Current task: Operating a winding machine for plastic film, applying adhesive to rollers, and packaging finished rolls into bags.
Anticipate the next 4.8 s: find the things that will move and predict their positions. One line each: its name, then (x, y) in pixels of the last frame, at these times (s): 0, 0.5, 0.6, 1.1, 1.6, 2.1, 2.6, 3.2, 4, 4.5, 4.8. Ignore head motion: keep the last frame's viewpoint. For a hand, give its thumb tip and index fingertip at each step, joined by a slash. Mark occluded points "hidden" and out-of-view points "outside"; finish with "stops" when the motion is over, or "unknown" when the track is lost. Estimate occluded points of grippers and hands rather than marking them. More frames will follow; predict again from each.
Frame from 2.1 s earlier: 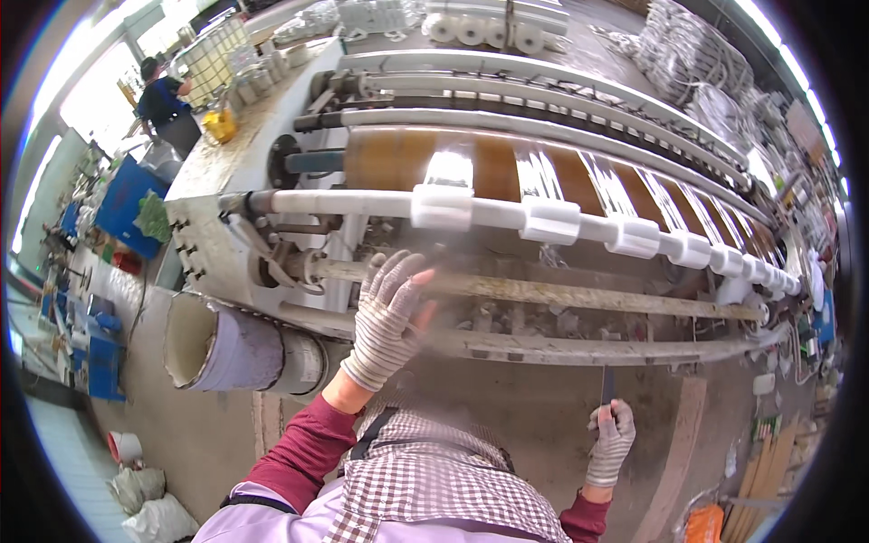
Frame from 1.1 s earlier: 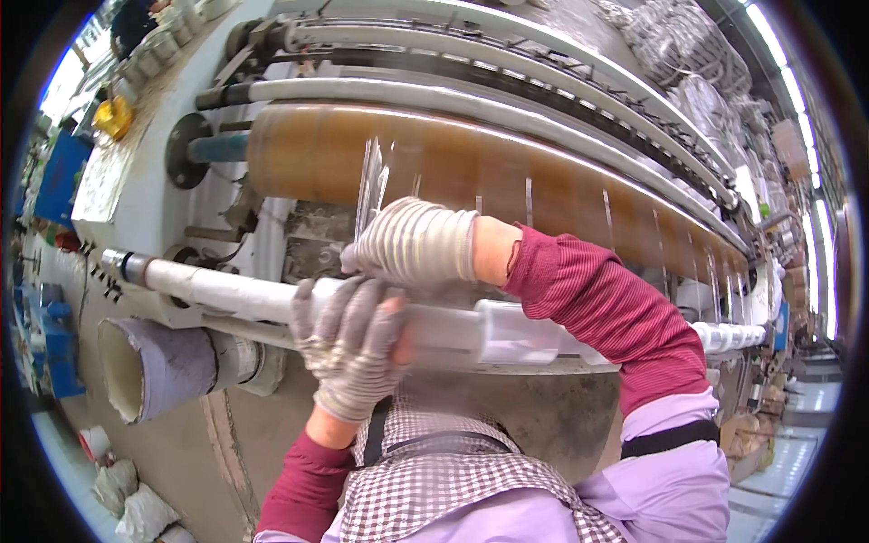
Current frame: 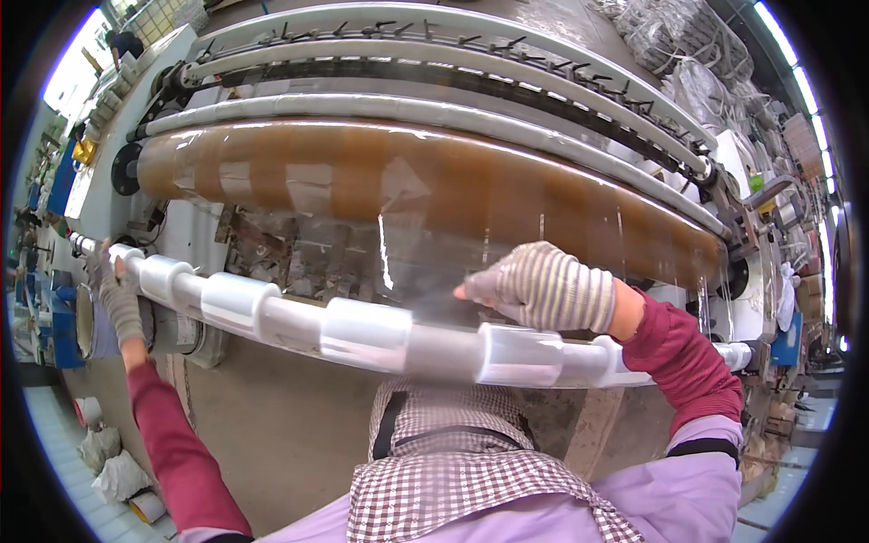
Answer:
dark flat knife blade: hidden hidden (629, 348) (730, 346) (764, 297) (669, 256) (208, 178) (104, 181) (95, 168) stops
long steel winding shaft: (441, 350) (655, 357) (657, 355) (596, 370) (614, 373) (365, 206) (365, 206) (365, 206) (365, 206) (106, 269) (129, 317)
clear film roll: (125, 261) hidden hidden hidden hidden (127, 256) (127, 256) (127, 256) (127, 256) (122, 256) (128, 327)
clear film roll: (163, 278) (285, 298) hidden hidden hidden (172, 273) (172, 273) (172, 273) (172, 273) (159, 272) (164, 357)
clear film roll: (239, 304) (489, 336) (459, 323) (358, 314) (289, 306) (250, 300) (250, 300) (250, 300) (250, 300) (194, 300) (165, 382)
clear film roll: (367, 334) (586, 348) (593, 343) (472, 334) (425, 342) (374, 342) (374, 342) hidden hidden (188, 336) (202, 365)
clear film roll: (520, 356) (608, 352) (626, 351) (534, 351) (497, 357) (517, 347) stops
clear film roll: (622, 361) (650, 362) (675, 359) (616, 364) (600, 370) (633, 367) hidden hidden hidden hidden hidden
clear film roll: hidden (708, 362) (695, 364) (627, 374) (654, 373) (684, 360) hidden hidden hidden hidden hidden
clear film roll: hidden (726, 365) (706, 369) (622, 385) (658, 379) hidden hidden hidden hidden hidden hidden
clear film roll: hidden hidden hidden (694, 379) (717, 373) hidden hidden hidden hidden hidden hidden
short whitish spacer tube: hidden hidden hidden hidden hidden hidden (102, 240) (102, 240) (102, 240) (99, 235) (91, 277)
short whitish spacer tube: hidden hidden hidden hidden hidden hidden (121, 246) (121, 246) (121, 246) (139, 233) (104, 303)
left hand: (123, 250)/(117, 237) (537, 362)/(521, 336) (514, 355)/(502, 334) (442, 348)/(425, 329) (447, 348)/(433, 329) (491, 408)/(509, 383) (187, 357)/(175, 346) (86, 279)/(84, 279) (109, 263)/(108, 259) (106, 247)/(98, 232) (95, 275)/(94, 261)
right hand: (492, 304)/(478, 296) (630, 333)/(620, 331) (660, 338)/(654, 337) (735, 347)/(728, 346) (766, 313)/(763, 304) (720, 272)/(724, 264) (236, 191)/(235, 179) (99, 190)/(103, 184) (116, 291)/(124, 286) (151, 225)/(163, 217) (117, 299)/(126, 293)

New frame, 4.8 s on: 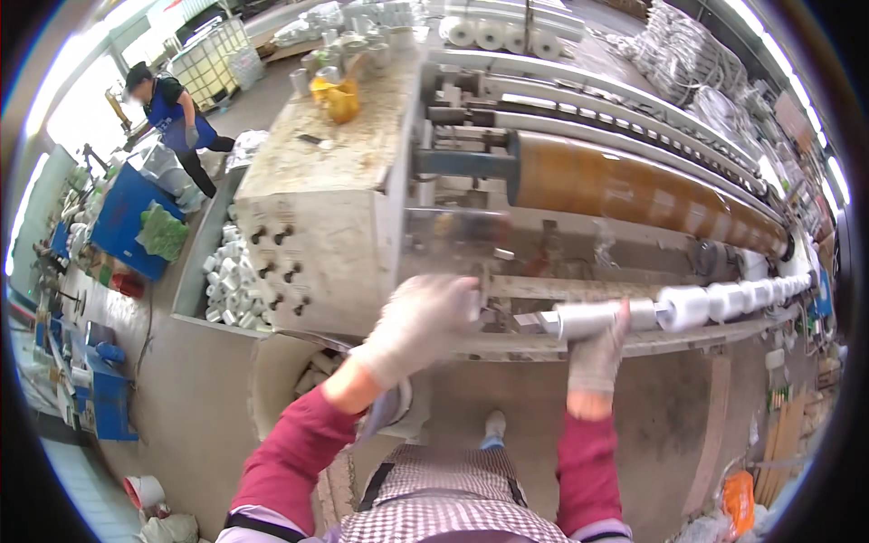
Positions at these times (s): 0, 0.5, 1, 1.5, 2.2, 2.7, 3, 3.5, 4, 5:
long steel winding shaft: (649, 314) (686, 375) stops
clear film roll: (683, 308) (689, 363) (689, 363) (639, 394) (230, 401) (162, 287) hidden hidden hidden hidden
clear film roll: (726, 301) (730, 335) (730, 335) (683, 358) (288, 392) (316, 368) stops
clear film roll: (755, 295) (749, 306) (744, 315) (726, 330) (319, 396) (299, 411) (300, 419) (252, 453) hidden hidden
clear film roll: (762, 265) (763, 281) (764, 297) stops
short whitish spacer tube: (462, 307) (228, 158) (245, 152) stops
short whitish spacer tube: (595, 319) (309, 391) hidden hidden hidden hidden hidden hidden hidden hidden
short cardboard core tube: hidden hidden hidden hidden (362, 363) (332, 382) (327, 400) (297, 447) hidden hidden
left hand: (449, 306)/(466, 275) (261, 151)/(262, 151) (348, 294)/(323, 255) (531, 421)/(543, 381) (224, 421)/(216, 393) (221, 382)/(218, 346) (292, 444)/(297, 403) (238, 468)/(267, 433) (201, 293)/(222, 275) (679, 379)/(672, 361)
right hand: (624, 300)/(602, 299) (306, 408)/(321, 380) (711, 398)/(690, 384) (749, 319)/(731, 309) (342, 382)/(362, 362) (309, 387)/(326, 377) (341, 420)/(330, 387) (293, 455)/(293, 437) (406, 450)/(411, 417) (787, 321)/(781, 319)

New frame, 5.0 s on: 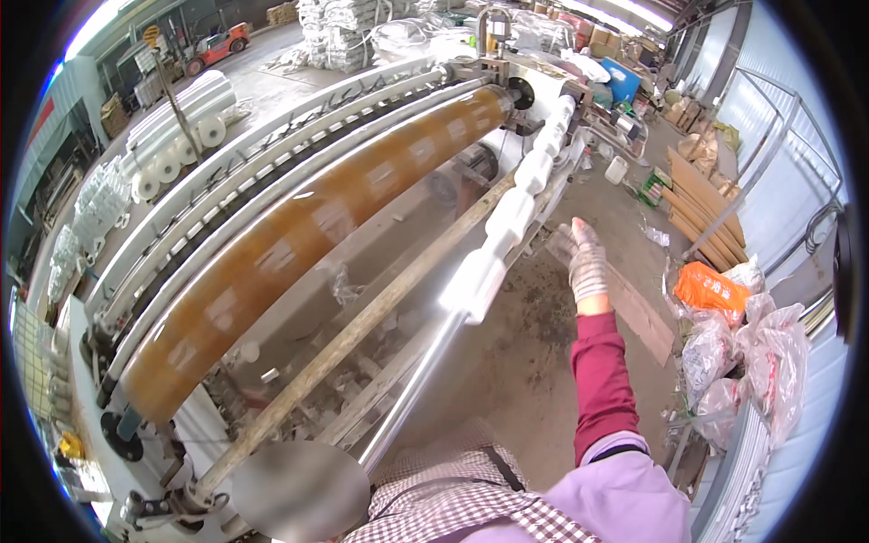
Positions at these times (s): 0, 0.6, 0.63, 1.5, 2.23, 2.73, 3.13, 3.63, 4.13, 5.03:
long steel winding shaft: (455, 323) (520, 251) (520, 245) (367, 458) stops
clear film roll: (474, 285) (438, 399) (442, 406) outside hidden outside hidden hidden hidden hidden
clear film roll: (511, 217) (500, 323) (503, 322) (286, 539) outside hidden hidden hidden hidden hidden
clear film roll: (534, 172) (541, 233) (544, 230) (336, 467) outside outside hidden hidden hidden hidden
clear film roll: (549, 141) (554, 165) (556, 162) (358, 455) (358, 455) (358, 455) (358, 455) (358, 455) (358, 455) hidden
clear film roll: (558, 122) (561, 134) (562, 130) (415, 359) (415, 359) (415, 359) (415, 359) (415, 359) (415, 359) outside
clear film roll: (565, 106) (564, 109) (563, 108) (467, 270) (467, 270) (467, 270) (467, 270) (467, 270) (467, 270) outside
left hand: (336, 534)/(324, 514) (350, 496)/(339, 475) (348, 490)/(341, 474) outside unknown
right hand: (575, 222)/(568, 220) (568, 96)/(562, 99) (568, 96)/(563, 99) (459, 343)/(416, 339) outside outside unknown

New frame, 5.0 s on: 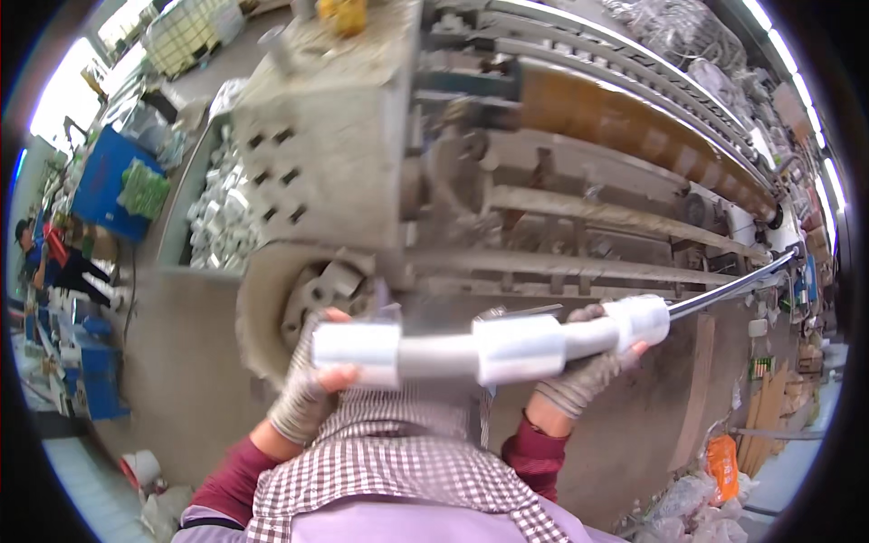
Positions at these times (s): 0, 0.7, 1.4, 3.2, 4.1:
clear film roll: (357, 354) (176, 305) hidden hidden hidden
clear film roll: (637, 322) (278, 277) hidden hidden hidden
left hand: (359, 382)/(352, 322) (177, 301)/(196, 281) (365, 534)/(370, 533) outside outside
right hand: (649, 347)/(621, 306) (250, 277)/(260, 270) (283, 451)/(289, 444) outside outside

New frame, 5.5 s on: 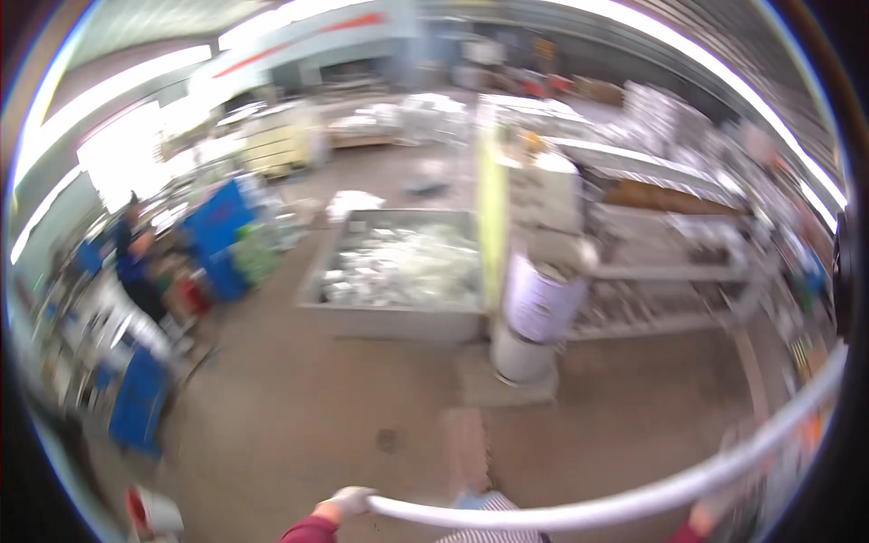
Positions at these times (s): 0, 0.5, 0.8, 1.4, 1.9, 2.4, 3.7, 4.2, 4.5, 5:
long thin metal rod: (597, 513) (507, 380) (456, 333) (464, 345) (415, 276) (548, 253) hidden hidden hidden hidden
long white tube of cores: (638, 502) (542, 352) (497, 310) (531, 318) (578, 261) (712, 225) stops
left hand: (370, 508)/(376, 496) (224, 433)/(227, 431) (260, 356)/(263, 354) (234, 334)/(236, 331) (372, 278)/(370, 275) (365, 275)/(364, 271) unknown
right hand: (770, 447)/(763, 418) (535, 340)/(521, 342) (471, 295)/(461, 302) (503, 257)/(497, 266) (456, 261)/(441, 256) (579, 262)/(573, 266) outside unknown

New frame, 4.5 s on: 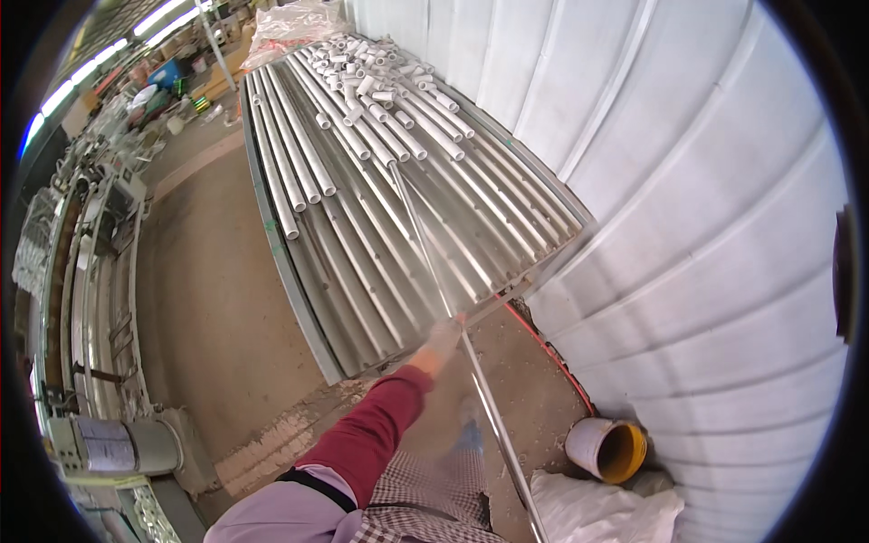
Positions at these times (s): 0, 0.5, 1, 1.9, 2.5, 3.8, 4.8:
long thin metal rod: (468, 346) (465, 314) (457, 275) hidden hidden hidden hidden
long white tube of cores: (54, 272) (54, 272) (54, 272) (54, 272) (54, 272) (54, 272) (57, 293)
left hand: (460, 309)/(464, 319) (508, 365)/(507, 366) (512, 320)/(516, 327) (248, 472)/(253, 468) (124, 455)/(129, 455) unknown
right hand: outside (562, 446)/(572, 449) (546, 399)/(549, 371) (287, 331)/(268, 296) (142, 356)/(137, 350) (99, 443)/(101, 439) (54, 333)/(62, 343)

